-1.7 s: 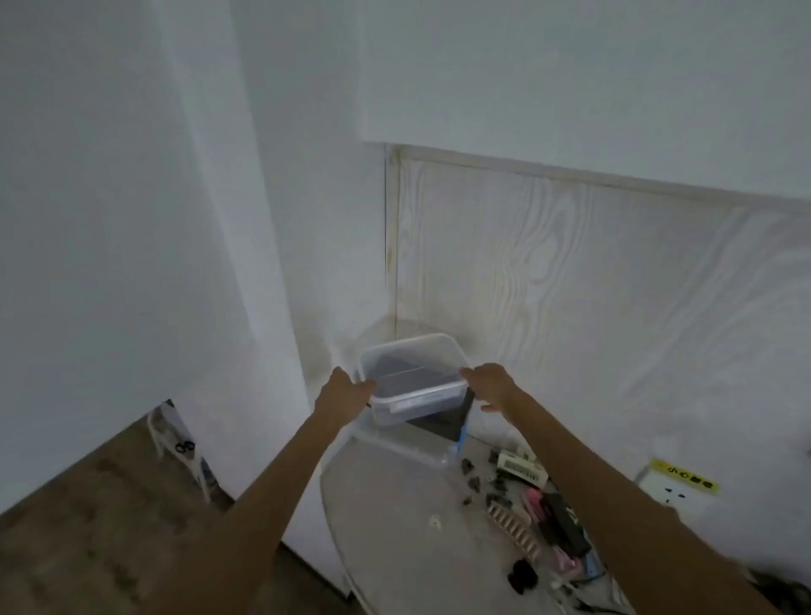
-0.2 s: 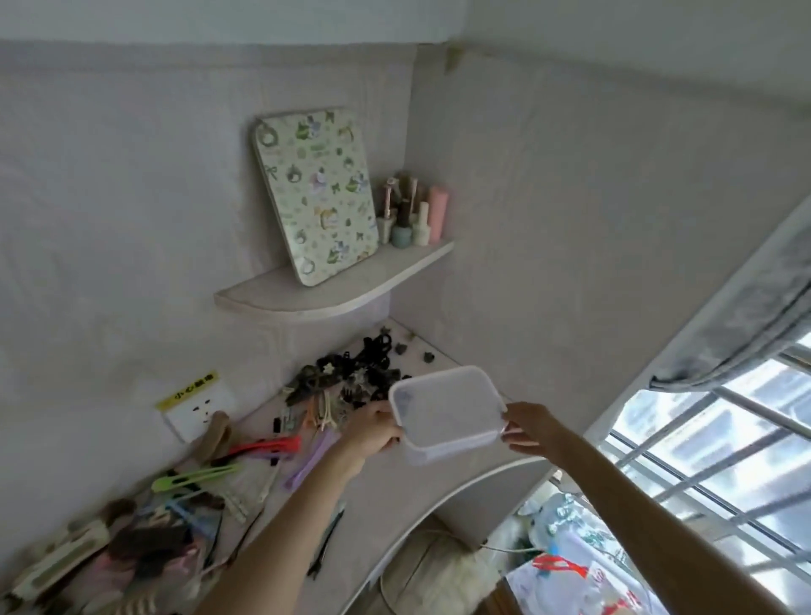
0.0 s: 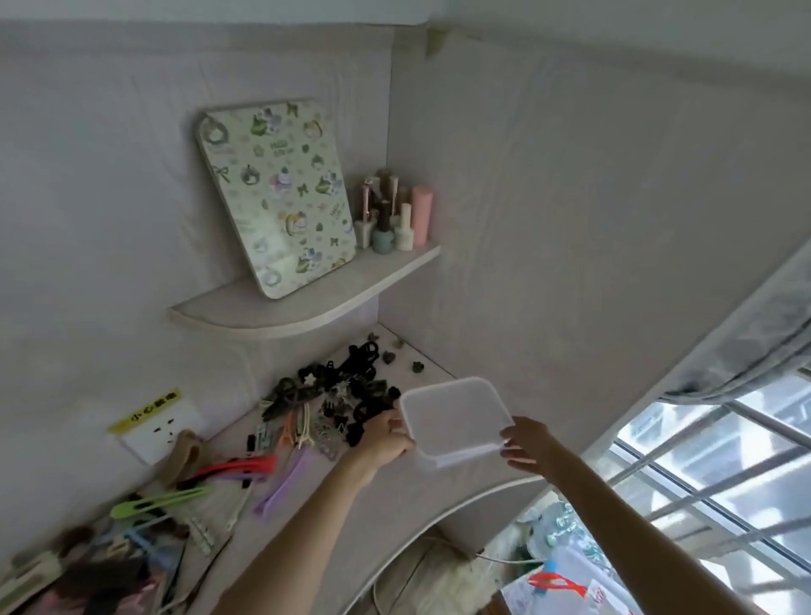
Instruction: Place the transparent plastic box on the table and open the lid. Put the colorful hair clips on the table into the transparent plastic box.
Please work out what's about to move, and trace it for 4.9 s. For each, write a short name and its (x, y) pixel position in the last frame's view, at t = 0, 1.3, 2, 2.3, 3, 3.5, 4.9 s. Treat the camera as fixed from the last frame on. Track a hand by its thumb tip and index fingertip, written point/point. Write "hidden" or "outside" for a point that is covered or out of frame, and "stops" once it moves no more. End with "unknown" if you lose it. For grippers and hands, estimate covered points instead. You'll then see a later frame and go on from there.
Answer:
transparent plastic box with hinged lid: (456, 422) (419, 392) (415, 401) (407, 397) (362, 379) stops
long teal hair clip: hidden hidden (301, 516) (301, 516) (301, 516) (298, 513) (373, 412)
slim black hair clip: (297, 569) (297, 569) (297, 569) (297, 569) (297, 569) (290, 537) (330, 394)
left hand: (413, 450)/(410, 422) (410, 430)/(397, 388) (373, 341)/(368, 349) (371, 354)/(351, 336) (301, 543)/(283, 511) (290, 554)/(276, 514) (348, 391)/(343, 378)
right hand: (505, 436)/(501, 430) (429, 414)/(445, 421) (450, 433)/(443, 435) (440, 440)/(434, 427) (344, 517)/(326, 502) (318, 525)/(311, 501) (390, 379)/(384, 370)

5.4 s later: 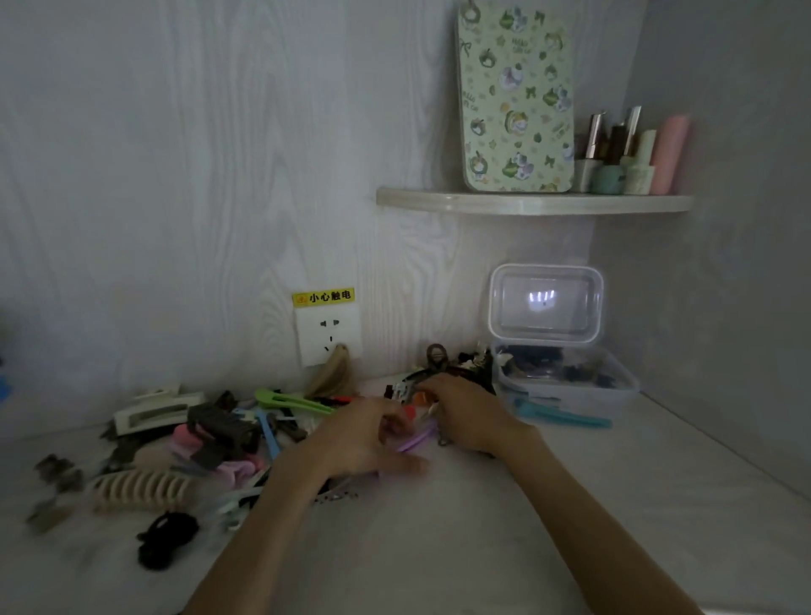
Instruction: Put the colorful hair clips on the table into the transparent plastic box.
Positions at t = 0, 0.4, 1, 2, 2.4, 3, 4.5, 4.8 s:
long purple hair clip: (414, 439) (380, 397) (498, 311) (486, 372) (486, 372) (486, 372) (486, 372) hidden
orange hair clip: (421, 399) (419, 391) (574, 333) (552, 407) stops
lime green hair clip: (294, 402) (294, 402) (294, 402) (300, 412) (313, 408) (401, 330) (520, 400) (520, 400)
long red hair clip: (403, 411) (403, 411) (403, 411) (356, 424) (353, 418) (492, 336) (514, 383) (514, 383)
thin black hair clip: hidden hidden hidden hidden hidden (282, 412) (328, 413) (374, 343)
thin lilac hair clip: hidden hidden (366, 401) (366, 401) (366, 401) hidden (369, 405) (469, 340)
left hand: (433, 465)/(418, 434) (373, 405)/(378, 392) (482, 326)/(491, 311) (304, 426)/(308, 420) (282, 418)/(296, 378) (383, 342)/(389, 319) (319, 414)/(329, 404) (362, 354)/(370, 341)
right hand: (439, 418)/(413, 391) (414, 394)/(408, 393) (608, 313)/(592, 307) (382, 435)/(373, 414) (352, 427)/(364, 420) (523, 351)/(515, 335) (377, 395)/(369, 393) (492, 350)/(481, 334)

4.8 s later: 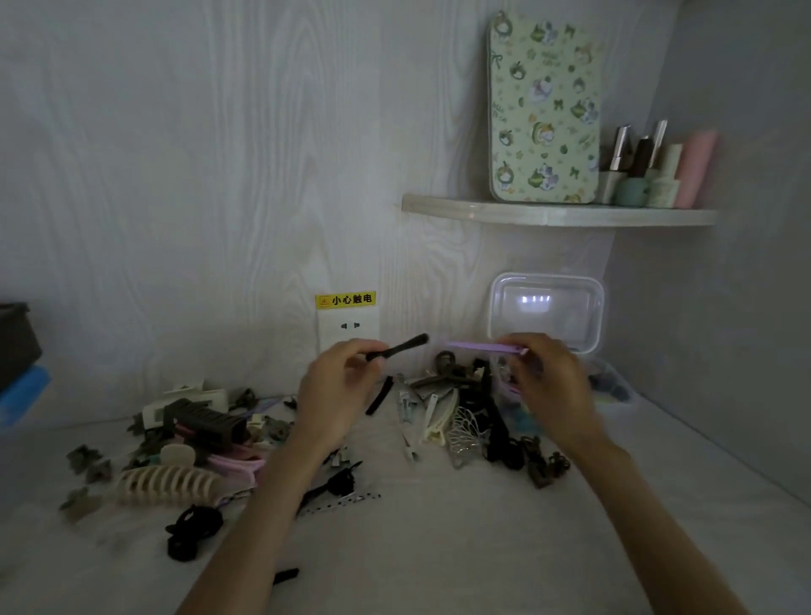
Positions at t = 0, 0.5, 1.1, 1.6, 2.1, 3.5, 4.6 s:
thin black hair clip: (398, 347) (462, 367) hidden hidden hidden hidden hidden
thin lilac hair clip: (485, 347) (555, 368) hidden hidden hidden hidden hidden
cream hair clip: (440, 416) (434, 428) (428, 442) (523, 326) (547, 391) (560, 399) (560, 399)
slim white hair clip: hidden hidden (365, 418) (410, 360) (506, 382) hidden hidden
long black hair clip: (293, 483) (293, 483) (293, 483) (293, 483) (293, 483) (228, 527) (515, 332)
long black hair clip: (310, 494) (310, 494) (310, 494) (310, 494) (310, 494) (308, 506) (608, 341)
left hand: (383, 358)/(390, 346) (458, 366)/(460, 357) (380, 414)/(357, 401) (407, 355)/(409, 354) (515, 387)/(519, 350) (226, 538)/(232, 500) (521, 335)/(513, 324)
right hand: (510, 358)/(499, 342) (560, 374)/(548, 353) (438, 435)/(436, 435) (536, 342)/(521, 325) (586, 388)/(573, 361) (304, 499)/(295, 473) (591, 344)/(586, 338)

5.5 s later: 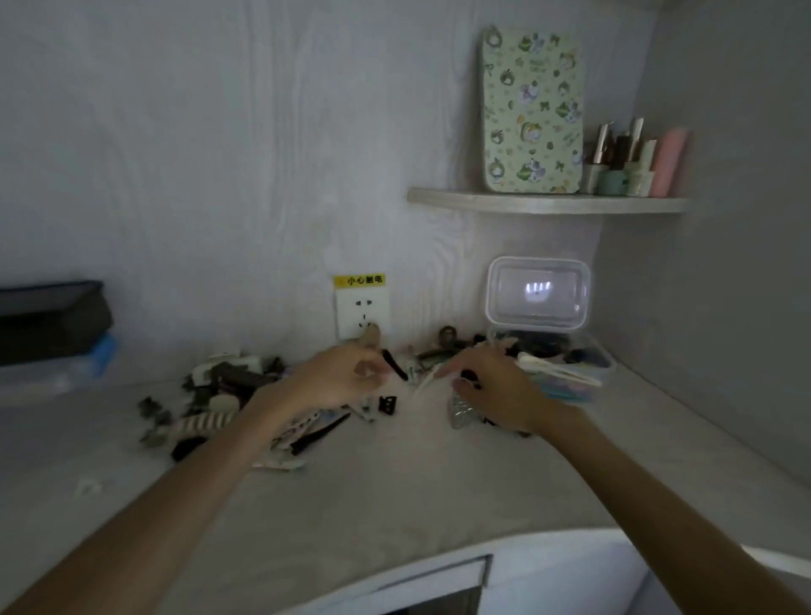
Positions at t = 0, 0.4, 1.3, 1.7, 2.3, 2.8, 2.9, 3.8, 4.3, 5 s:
light blue hair clip: (318, 399) (318, 399) (318, 399) (318, 399) (318, 399) (319, 396) (319, 395) (320, 389) (372, 382) (561, 336)
narrow black hair clip: (319, 434) (319, 434) (319, 434) (319, 434) (319, 434) (319, 434) (319, 434) (314, 438) (312, 431) (490, 325)
left hand: (386, 379)/(393, 373) (305, 411)/(312, 402) (309, 416)/(288, 413) (290, 412)/(282, 415) (513, 302)/(515, 311) (328, 404)/(340, 398) (296, 433)/(307, 418) (313, 420)/(304, 401) (316, 411)/(308, 416) (500, 312)/(492, 327)
right hand: (453, 380)/(435, 373) (340, 414)/(351, 375) (386, 392)/(374, 388) (395, 373)/(408, 363) (556, 330)/(545, 319) (423, 343)/(404, 348) (409, 382)/(392, 365) (323, 396)/(338, 381) (372, 383)/(364, 388) (568, 348)/(552, 335)

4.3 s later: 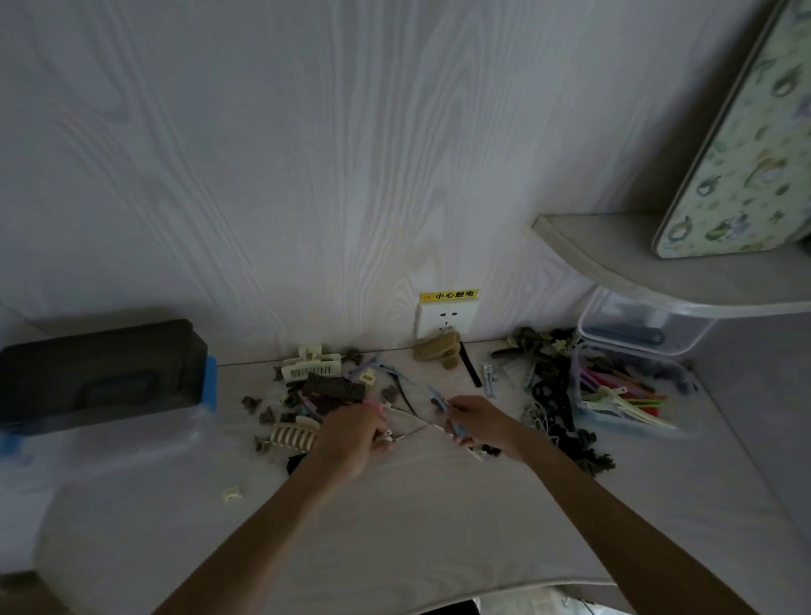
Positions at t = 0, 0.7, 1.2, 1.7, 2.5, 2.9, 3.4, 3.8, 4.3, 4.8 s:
light blue hair clip: (446, 412) (650, 387) hidden hidden hidden hidden hidden hidden hidden hidden
narrow black hair clip: (387, 435) (574, 357) hidden hidden hidden hidden hidden hidden hidden hidden
white patterned hair clip: (358, 463) (358, 463) (358, 463) (374, 463) (404, 447) (436, 399) (615, 391) hidden hidden hidden
flat black hair clip: (470, 365) (470, 365) (470, 365) (463, 354) (438, 426) (507, 380) (650, 372) hidden hidden hidden
long coral pink hair clip: hidden hidden (385, 412) (385, 412) (385, 412) (385, 412) (385, 412) (360, 410) (330, 407) (339, 411)
large dark rectangular claw clip: (335, 388) (335, 388) (335, 388) (335, 388) (335, 388) (335, 388) (335, 388) (335, 388) (323, 397) (311, 406)
left hand: (394, 438)/(385, 432) (594, 366)/(579, 375) (577, 388)/(589, 374) (365, 473)/(366, 440) (390, 491)/(390, 477) (435, 405)/(436, 398) (615, 397)/(616, 388) (402, 417)/(413, 398) (297, 442)/(299, 400) (317, 399)/(323, 379)
right hand: (445, 412)/(438, 420) (652, 406)/(639, 378) (631, 377)/(614, 369) (460, 362)/(468, 339) (448, 432)/(448, 414) (508, 389)/(507, 388) (656, 374)/(640, 366) (473, 387)/(452, 384) (396, 392)/(389, 377) (407, 392)/(393, 386)

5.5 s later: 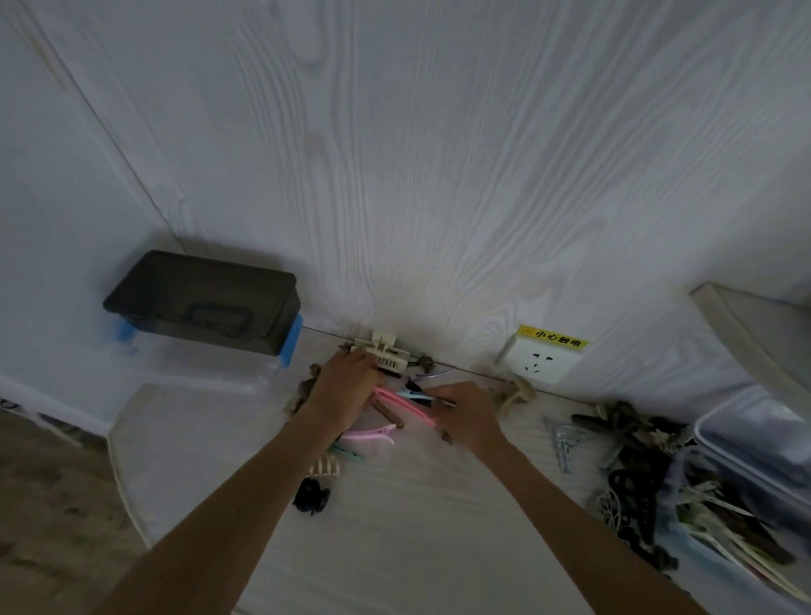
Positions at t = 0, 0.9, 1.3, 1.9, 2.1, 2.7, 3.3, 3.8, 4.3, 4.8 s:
black and blue hair clip: (422, 397) (790, 549) hidden hidden hidden hidden hidden hidden hidden hidden
long coral pink hair clip: (404, 404) (727, 505) (726, 533) stops
long light pink hair clip: (367, 434) (367, 434) (367, 434) (361, 437) (366, 423) (452, 412) (762, 537) (734, 519) (708, 503) (708, 503)
small mint green hair clip: (346, 453) (346, 453) (346, 453) (346, 453) (346, 453) (369, 434) (700, 503) hidden hidden hidden
flat brown hair clip: (388, 413) (388, 413) (388, 413) (375, 416) (371, 416) (464, 423) (770, 555) hidden hidden hidden
large dark rectangular claw clip: (310, 391) (341, 418) (341, 418) (325, 414) (321, 412) (310, 399) stops
beige ribbed claw clip: (323, 467) (323, 467) (323, 467) (323, 467) (323, 467) (323, 467) (323, 467) (323, 467) (323, 467) (264, 466)
left hand: (382, 383)/(384, 374) (710, 490)/(698, 476) (644, 484)/(654, 460) (347, 444)/(357, 399) (327, 425)/(342, 407) (396, 422)/(395, 413) (723, 490)/(726, 487) (595, 451)/(605, 430) (285, 417)/(274, 395) (336, 429)/(359, 404)
right hand: (424, 400)/(420, 392) (788, 556)/(753, 518) (723, 496)/(699, 479) (371, 445)/(371, 400) (395, 447)/(389, 431) (460, 436)/(450, 420) (767, 540)/(767, 528) (676, 451)/(660, 440) (426, 381)/(412, 372) (436, 384)/(446, 391)

